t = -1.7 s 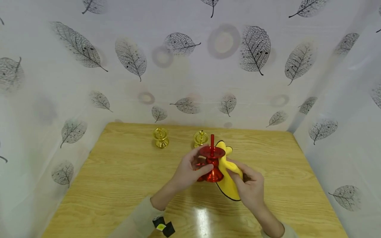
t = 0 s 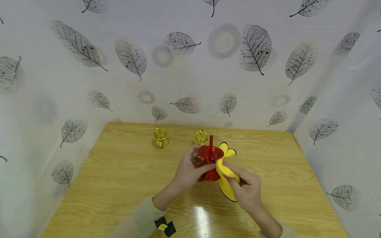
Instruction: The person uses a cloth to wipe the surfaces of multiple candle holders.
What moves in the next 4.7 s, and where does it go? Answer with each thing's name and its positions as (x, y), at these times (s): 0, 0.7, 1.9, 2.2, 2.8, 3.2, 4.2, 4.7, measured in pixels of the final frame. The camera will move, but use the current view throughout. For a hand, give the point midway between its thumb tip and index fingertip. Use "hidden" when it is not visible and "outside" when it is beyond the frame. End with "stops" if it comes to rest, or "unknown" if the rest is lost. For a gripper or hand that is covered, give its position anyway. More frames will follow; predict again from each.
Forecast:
red metal candle holder: (211, 162) (214, 165) (182, 156) (169, 156) (159, 161) (158, 165) stops
yellow cloth with black trim: (227, 173) (230, 174) (245, 173) (250, 173) (248, 171) stops
left hand: (211, 156) (214, 158) (180, 153) (167, 154) (157, 160) (156, 163) (145, 154) (151, 137)
right hand: (224, 170) (229, 166) (251, 164) stops

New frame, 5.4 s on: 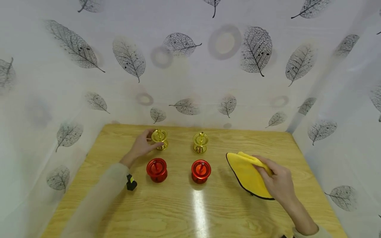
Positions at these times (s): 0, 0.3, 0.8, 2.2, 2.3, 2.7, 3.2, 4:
yellow cloth with black trim: (249, 175) (250, 175) (251, 176) (247, 173) (246, 172) (243, 170) (231, 175) (228, 183)
gold metal candle holder: (160, 139) (160, 140) (160, 139) (165, 132) (169, 135) (185, 151) (199, 165) (202, 176)
left hand: (159, 137) (160, 137) (160, 137) (165, 131) (170, 133) (187, 147) (202, 166) (209, 177)
right hand: (254, 163) (256, 164) (256, 165) (255, 161) (255, 160) (253, 156) (236, 160) (220, 172)

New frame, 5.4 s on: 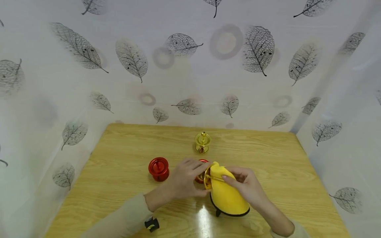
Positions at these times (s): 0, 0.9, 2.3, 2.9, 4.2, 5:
yellow cloth with black trim: (227, 189) (228, 172) (225, 195) (230, 188) (230, 190) (232, 191)
right hand: (220, 174) (215, 184) (224, 173) (227, 176) (220, 178) (233, 167)

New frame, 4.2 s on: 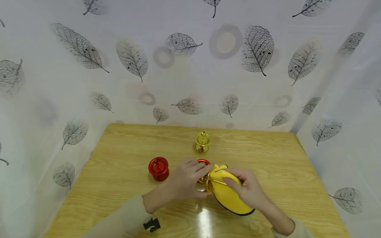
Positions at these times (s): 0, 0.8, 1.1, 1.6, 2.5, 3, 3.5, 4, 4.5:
yellow cloth with black trim: (229, 189) (231, 190) (235, 173) (222, 173) (225, 178) (228, 180) (226, 175) (226, 181) (223, 173)
gold metal candle holder: (205, 180) (207, 171) (206, 173) (203, 170) (209, 174) (211, 172) (211, 173) stops
left hand: (212, 181) (212, 172) (214, 174) (213, 169) stops
right hand: (220, 177) (232, 166) (240, 162) (219, 172) (223, 174) (223, 173) (223, 173) (217, 175) (223, 176)

